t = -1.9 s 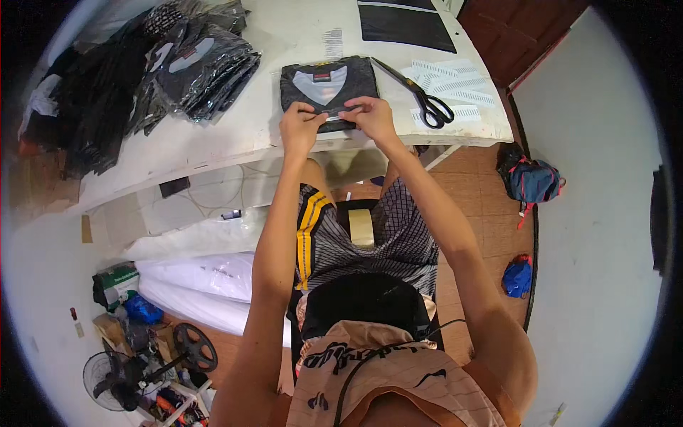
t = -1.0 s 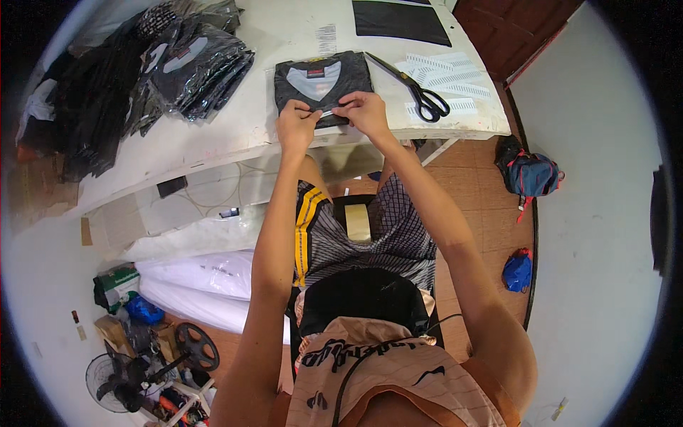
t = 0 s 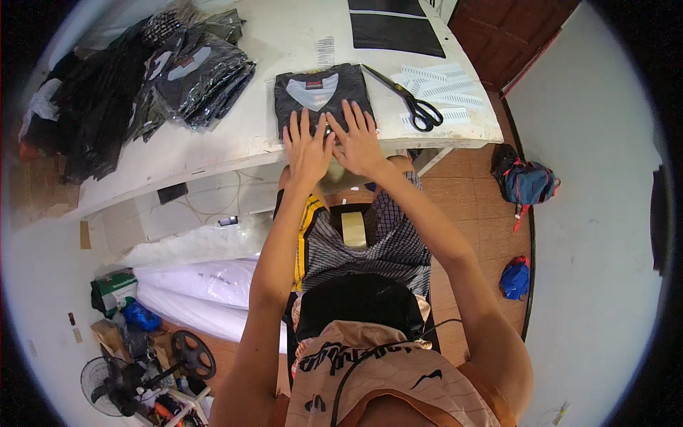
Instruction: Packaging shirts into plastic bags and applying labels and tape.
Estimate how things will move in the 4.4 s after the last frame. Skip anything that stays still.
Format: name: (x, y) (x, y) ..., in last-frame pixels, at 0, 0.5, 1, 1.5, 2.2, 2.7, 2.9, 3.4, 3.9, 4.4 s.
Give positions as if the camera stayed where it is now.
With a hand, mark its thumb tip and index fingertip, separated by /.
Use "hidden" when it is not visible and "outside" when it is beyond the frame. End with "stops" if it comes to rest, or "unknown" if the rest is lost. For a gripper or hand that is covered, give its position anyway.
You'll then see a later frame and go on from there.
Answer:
bagged dark V-neck shirt: (322, 101) (322, 101) (322, 101) (310, 133) (289, 151) (152, 48) (168, 57) hidden hidden hidden
bagged dark V-neck shirt: (201, 73) (201, 73) (201, 73) (201, 73) (201, 73) (201, 73) (201, 73) (201, 68) (219, 31) (315, 97)
large black scissors: (408, 98) (408, 98) (408, 98) (408, 98) (408, 98) (408, 98) (408, 98) (406, 87) (482, 109) (482, 116)
left hand: (333, 135)/(324, 114) (337, 143)/(325, 117) (326, 147)/(303, 123) (304, 150)/(304, 151) (260, 117)/(264, 120) (172, 58)/(172, 65) (229, 88)/(213, 73) (194, 97)/(191, 85) (190, 42)/(190, 34) (292, 133)/(281, 120)
right hand: (334, 143)/(330, 113) (338, 152)/(333, 113) (337, 145)/(334, 112) (332, 171)/(325, 152) (375, 122)/(379, 106) (368, 122)/(372, 105) (380, 118)/(384, 101) (393, 92)/(391, 84) (475, 105)/(479, 102) (473, 111)/(480, 111)

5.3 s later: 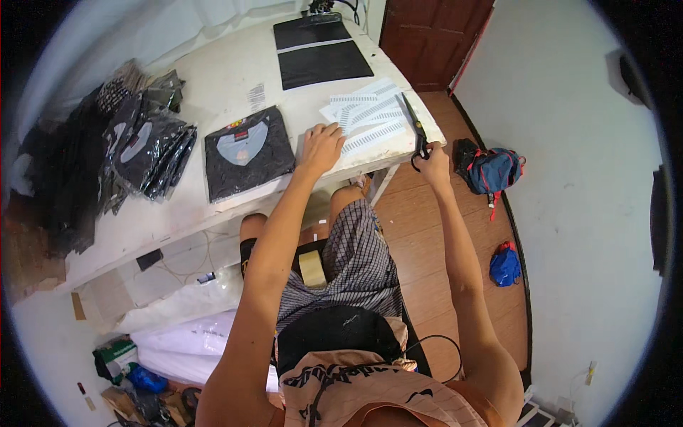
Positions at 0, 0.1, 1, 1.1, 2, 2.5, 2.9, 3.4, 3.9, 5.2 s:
large black scissors: (417, 130) (418, 130) (422, 134) (414, 126) (367, 101) (356, 95) (391, 126) (318, 244) (299, 260) (350, 177)
short white strip of printed labels: hidden hidden (330, 111) (330, 111) (323, 110) (329, 152) (313, 180) (254, 195) (242, 220) (250, 228)
left hand: (345, 140)/(341, 129) (340, 143)/(333, 132) (341, 138)/(335, 120) (338, 133)/(330, 117) (333, 134)/(325, 114) (335, 181)/(324, 156) (299, 194)/(309, 179) (257, 204)/(250, 193) (265, 231)/(243, 215) (273, 240)/(257, 222)
right hand: (417, 156)/(430, 147) (416, 158)/(428, 148) (419, 161)/(425, 159) (411, 154)/(419, 151) (372, 130)/(382, 116) (363, 119)/(370, 109) (374, 152)/(385, 155) (343, 286)/(344, 275) (328, 328)/(335, 298) (362, 212)/(375, 220)

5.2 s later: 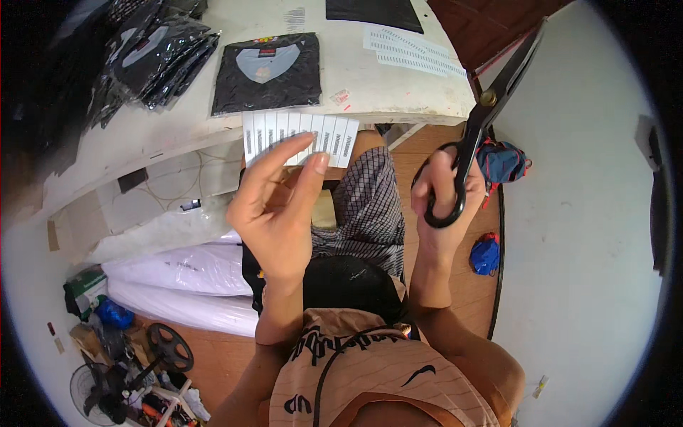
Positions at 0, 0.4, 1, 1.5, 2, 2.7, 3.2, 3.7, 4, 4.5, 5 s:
large black scissors: (482, 112) (372, 192) (353, 198) (353, 200) (352, 199) stops
short white strip of printed labels: (300, 140) (275, 135) (290, 135) (297, 138) (297, 139) (299, 139) (299, 138) (296, 140) (295, 140) (296, 138) (300, 125)
left hand: (319, 162)/(306, 135) (307, 148)/(290, 134) (319, 141)/(300, 119) (324, 144)/(304, 122) (326, 144)/(306, 124) (327, 144)/(307, 125) (326, 146)/(306, 124) (325, 146)/(305, 124) (326, 147)/(306, 127) (321, 144)/(313, 130) (299, 135)/(313, 119)
right hand: (429, 156)/(437, 169) (371, 282)/(364, 242) (353, 290)/(354, 251) (344, 286)/(358, 253) (343, 285)/(359, 253) (341, 279)/(359, 255) (339, 276)/(360, 255) (336, 274)/(362, 258) (337, 271)/(364, 257) stops

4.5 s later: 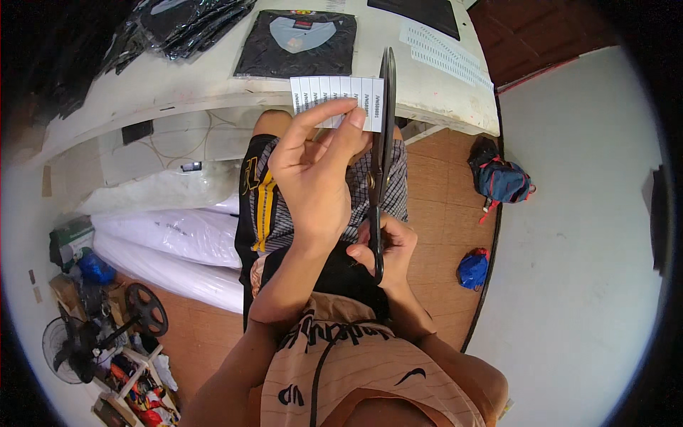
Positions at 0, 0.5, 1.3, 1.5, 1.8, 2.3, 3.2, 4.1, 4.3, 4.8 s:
large black scissors: (378, 177) (378, 179) (413, 140) (425, 89) (415, 64) (421, 67) (424, 64) (433, 84) stops
short white strip of printed labels: (337, 104) (338, 94) (300, 90) (298, 85) hidden hidden (391, 75) (386, 77) stops
small white cut label: hidden (349, 90) (290, 80) (300, 75) (300, 69) stops
left hand: (355, 119)/(348, 103) (331, 106)/(346, 93) (298, 98)/(310, 89) (295, 90)/(301, 84) (289, 59)/(294, 48) (290, 68)/(298, 53) (375, 94)/(382, 86) (313, 206)/(310, 215) (324, 213)/(320, 223) (321, 198)/(323, 205)
right hand: (342, 250)/(367, 243) (342, 254)/(366, 243) (388, 196)/(406, 201) (413, 118)/(427, 123) (405, 92)/(421, 92) (402, 89)/(422, 93) (422, 84)/(429, 81) (337, 218)/(335, 206) (335, 216)/(335, 208) (348, 197)/(333, 173)

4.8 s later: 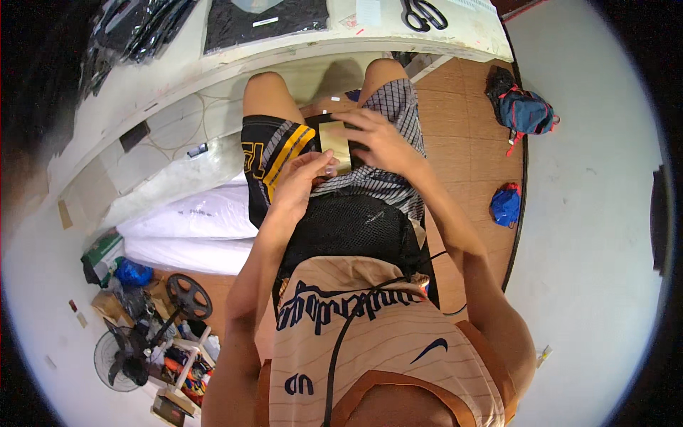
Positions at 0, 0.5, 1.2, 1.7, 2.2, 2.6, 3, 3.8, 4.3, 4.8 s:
large black scissors: (417, 9) (417, 9) (417, 9) (417, 9) (427, 0) (426, 148) (408, 158) (392, 150) (413, 151) (437, 19)
piece of clear tape: hidden hidden hidden hidden hidden hidden hidden hidden (337, 168) (325, 139)
left hand: (329, 154)/(332, 161) (317, 144)/(323, 150) (323, 154)/(325, 160) (323, 158)/(331, 163) (329, 163)/(341, 164) (333, 164)/(349, 172) (332, 165)/(347, 174) (333, 167)/(346, 175) (332, 168)/(344, 174) (318, 140)/(318, 125)
right hand: (359, 147)/(336, 125) (348, 136)/(327, 118) (338, 126)/(331, 122) (419, 35)/(423, 26) (437, 20)/(435, 14) (487, 172)/(471, 165) (462, 167)/(459, 167) (439, 161)/(443, 152) (457, 179)/(469, 163) (465, 52)/(463, 40)

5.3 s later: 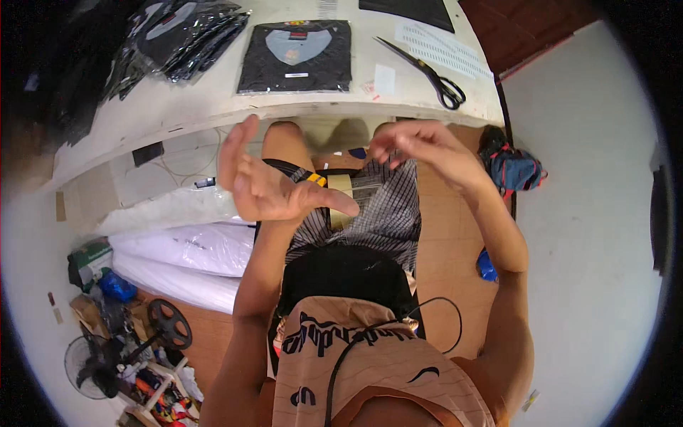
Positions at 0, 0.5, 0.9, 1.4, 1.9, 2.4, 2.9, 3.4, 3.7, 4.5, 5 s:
piece of clear tape: (361, 190) (368, 172) (332, 106) (301, 78) (299, 77) (301, 79) (298, 79) (299, 77) (304, 73) (301, 43) (295, 70)
left hand: (348, 195)/(228, 166) (345, 196)/(272, 128) (316, 121)/(323, 118) (297, 86)/(302, 92) (297, 82)/(302, 89) (299, 84)/(301, 91) (296, 84)/(298, 94) (296, 84)/(298, 94) (292, 78)/(296, 83) (281, 23)/(279, 32) (282, 65)/(276, 63)
right hand: (400, 131)/(383, 136) (388, 154)/(385, 151) (340, 93)/(343, 94) (305, 70)/(315, 68) (307, 68)/(314, 67) (306, 71)/(314, 66) (303, 72)/(319, 63) (306, 69)/(317, 64) (316, 75)/(313, 61) (319, 77)/(313, 58) (297, 58)/(289, 48)

